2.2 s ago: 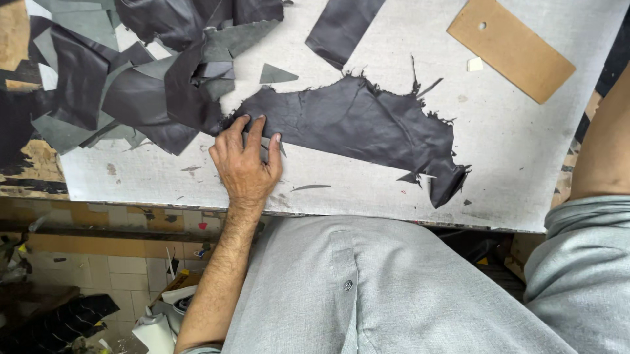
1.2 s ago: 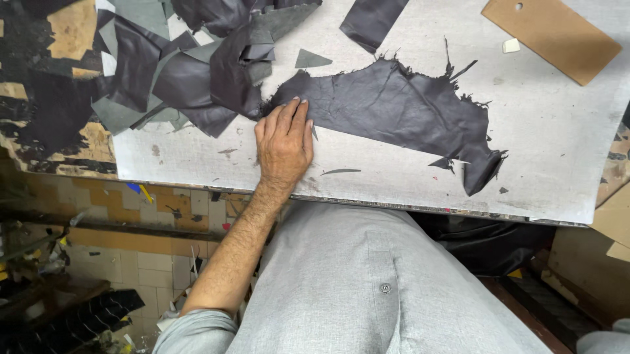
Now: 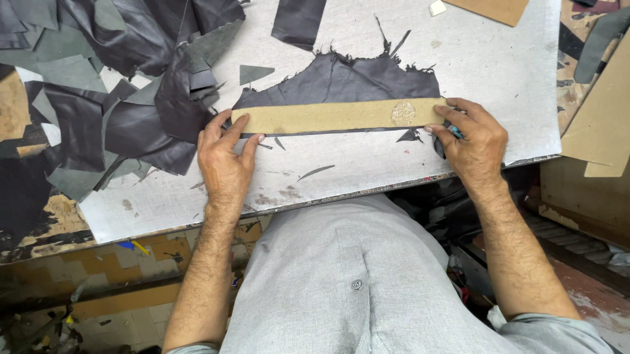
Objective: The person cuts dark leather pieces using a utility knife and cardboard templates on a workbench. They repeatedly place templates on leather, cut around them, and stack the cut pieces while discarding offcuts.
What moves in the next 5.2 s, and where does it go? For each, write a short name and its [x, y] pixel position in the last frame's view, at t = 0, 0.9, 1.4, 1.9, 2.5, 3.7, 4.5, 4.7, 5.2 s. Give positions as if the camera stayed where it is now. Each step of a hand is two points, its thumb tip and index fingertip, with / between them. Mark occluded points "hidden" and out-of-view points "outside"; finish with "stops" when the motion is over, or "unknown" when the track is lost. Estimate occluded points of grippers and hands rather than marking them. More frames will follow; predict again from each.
ragged dark leather piece: [340, 84] [340, 84] [340, 84] [340, 84] [340, 84] [340, 84] [340, 84] [340, 84] [352, 84]
long dark leather strip: hidden hidden hidden hidden hidden [330, 123] [314, 123] [413, 102] [250, 140]
long narrow cardboard template: [337, 116] [314, 125] [309, 121] [338, 114] [338, 120] [322, 148] [312, 147] stops
teal utility knife: [454, 130] [360, 47] [259, 40] [324, 104] [505, 112] [488, 141] [475, 126] [516, 92] [379, 61]
left hand: [262, 139]/[244, 117] [352, 168]/[326, 125] [358, 174]/[329, 127] [354, 181]/[319, 137] [333, 185]/[303, 144] [345, 167]/[349, 152] [404, 127]/[407, 112] [383, 128]/[377, 118] [249, 133]/[255, 94]
right hand: [426, 129]/[439, 108] [339, 94]/[302, 99] [272, 104]/[249, 108] [279, 117]/[261, 110] [470, 104]/[458, 106] [485, 148]/[486, 138] [430, 132]/[444, 104] [463, 86]/[469, 93] [362, 58]/[377, 57]

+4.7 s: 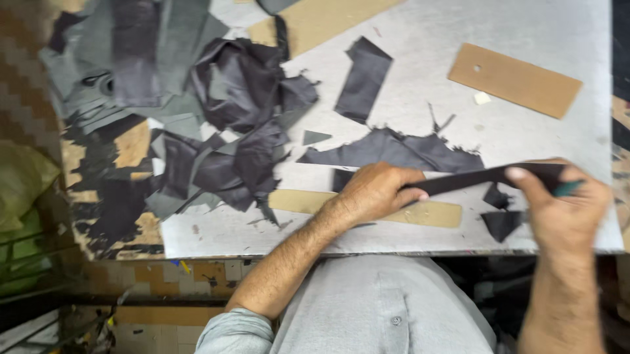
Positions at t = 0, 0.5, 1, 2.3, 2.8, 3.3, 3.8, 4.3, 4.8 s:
ragged dark leather piece: [394, 152] [378, 152] [378, 156] [439, 168] hidden hidden hidden hidden hidden
long dark leather strip: [458, 181] [307, 197] [245, 127] hidden hidden hidden hidden hidden hidden
long narrow cardboard template: [364, 208] [364, 208] [364, 208] [369, 199] [388, 207] [357, 203] [444, 40] stops
teal utility knife: [566, 188] [429, 139] [434, 150] [515, 180] [499, 242] [448, 187] [469, 105] [545, 143] [612, 176]
large dark leather piece with hole: [239, 87] [239, 87] [239, 87] [239, 87] [239, 87] [239, 87] [227, 81] [240, 83] [267, 138]
pile of short leather pieces: [197, 175] [197, 175] [197, 175] [197, 175] [197, 175] [197, 175] [197, 175] [187, 164] [177, 163]
left hand: [426, 201]/[422, 190] [308, 193]/[318, 163] [225, 92]/[234, 74] [332, 226]/[341, 186] [340, 204]/[348, 200] [351, 202]/[361, 190] [327, 183]/[318, 177] [278, 161]/[223, 137] [163, 172]/[167, 166]
right hand: [510, 174]/[516, 180] [414, 134]/[427, 135] [423, 141]/[435, 146] [496, 192]/[500, 180] [460, 256]/[476, 216] [408, 202]/[404, 190] [438, 126]/[428, 120] [463, 171]/[466, 165] [579, 185]/[586, 186]

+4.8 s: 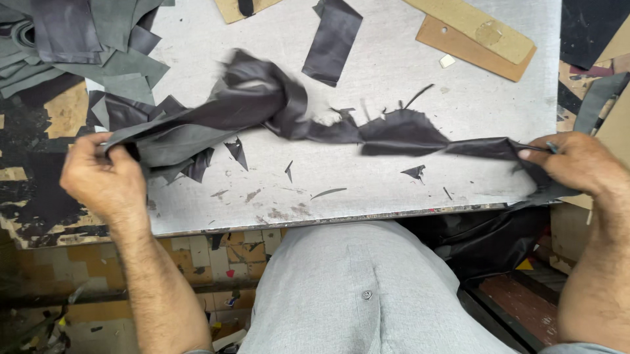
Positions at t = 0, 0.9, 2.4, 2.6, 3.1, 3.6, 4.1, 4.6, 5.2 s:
teal utility knife: [551, 148] hidden [353, 155] [416, 158] [594, 165] [525, 114] [497, 138] [495, 120] [532, 66]
large dark leather piece with hole: [231, 108] [216, 117] [227, 144] [235, 134] [229, 145] stops
narrow frayed leather piece: hidden hidden [477, 153] [477, 153] [482, 163] [409, 133] [415, 134] [414, 123] [414, 103]
left hand: [110, 149]/[115, 141] [80, 141]/[88, 151] [328, 152]/[320, 150] [312, 151]/[306, 153] [407, 149]/[412, 138] [284, 137]/[293, 125] [374, 139]/[362, 122] [362, 118]/[344, 123] [403, 137]/[386, 98]
right hand: [525, 157]/[530, 158] [576, 110]/[573, 129] [355, 171]/[349, 155] [372, 197]/[369, 201] [569, 159]/[584, 153] [500, 109]/[498, 113] [471, 134]/[484, 132] [479, 105]/[490, 116] [490, 85]/[525, 42]

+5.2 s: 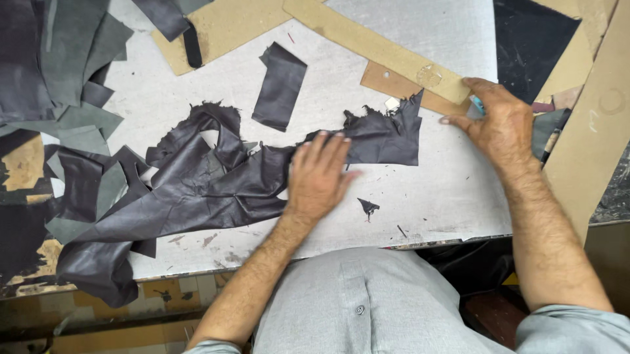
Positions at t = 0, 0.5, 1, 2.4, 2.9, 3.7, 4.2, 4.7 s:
short brown template with hole: [413, 91] [438, 88] [361, 155] [361, 153] [355, 156] [389, 154] [366, 152] [366, 163]
teal utility knife: [476, 104] [521, 121] [410, 191] [424, 175] [413, 161] [394, 139] [433, 155] [425, 190]
narrow frayed leather piece: [369, 141] [365, 145] [387, 122] stops
left hand: [363, 172]/[345, 136] [361, 201]/[333, 141] [318, 182]/[308, 154] [353, 177]/[357, 156] [363, 177]/[360, 160] [359, 192]/[357, 183] [343, 178]/[363, 153] [351, 178]/[359, 162]
right hand: [442, 121]/[467, 83] [502, 99]/[499, 102] [412, 168]/[406, 162] [407, 168]/[411, 160] [374, 145]/[350, 149] [345, 154]/[336, 147] [430, 163]/[435, 155] [426, 192]/[424, 179]

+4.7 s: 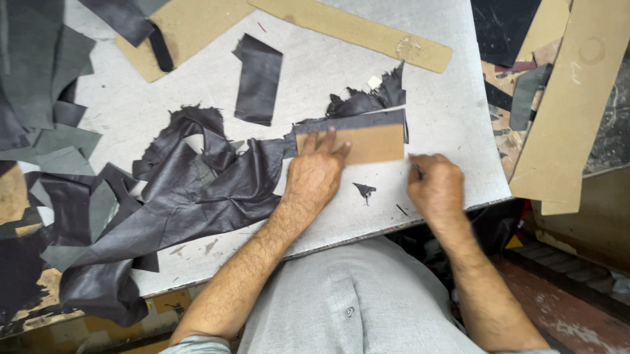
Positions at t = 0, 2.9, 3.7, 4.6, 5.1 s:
short brown template with hole: [351, 146] [368, 182] stops
teal utility knife: [414, 165] hidden [454, 88] stops
large dark leather piece with hole: [177, 202] [205, 199] [184, 227] [213, 222] [255, 278]
narrow frayed leather piece: [364, 100] [364, 100] [360, 98] [489, 226] hidden
left hand: [339, 163]/[345, 146] [160, 252]/[119, 205] [100, 268]/[114, 243] [165, 288]/[168, 246] [167, 345]/[212, 296]
right hand: [415, 167]/[412, 154] [412, 100]/[429, 77] [427, 41]/[424, 20] [466, 183]/[454, 179] [282, 245]/[264, 221]

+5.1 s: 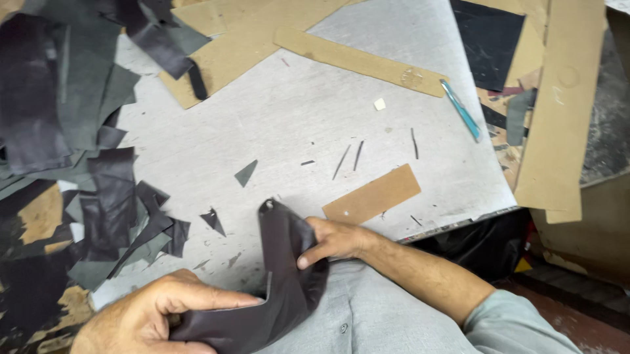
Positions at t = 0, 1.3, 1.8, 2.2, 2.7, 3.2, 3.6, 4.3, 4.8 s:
large dark leather piece with hole: [276, 295] [381, 148] [349, 158] [347, 138] outside [437, 3] [437, 3] hidden hidden
large curved cardboard template: [256, 39] [256, 39] [256, 39] [256, 39] [256, 39] outside outside [249, 38] [249, 38]
bunch of dark leather scraps: [162, 34] [162, 34] [162, 34] [162, 34] [162, 34] [121, 0] outside outside [152, 24]
pile of short leather pieces: [113, 221] [113, 221] [113, 221] [113, 221] [113, 221] [113, 221] [113, 221] [113, 221] [132, 219]
left hand: outside/[238, 308] [301, 167]/[309, 165] [315, 185]/[298, 176] [346, 172]/[335, 149] [257, 114]/[241, 84] [243, 87]/[193, 52] [184, 35]/[148, 30] [204, 8]/outside [149, 233]/[96, 233]
right hand: [299, 263]/[280, 241] [430, 118]/[434, 106] [371, 156]/[395, 128] [361, 168]/[356, 144] [487, 13]/outside [299, 57]/[274, 4] [302, 59]/[290, 3] unknown

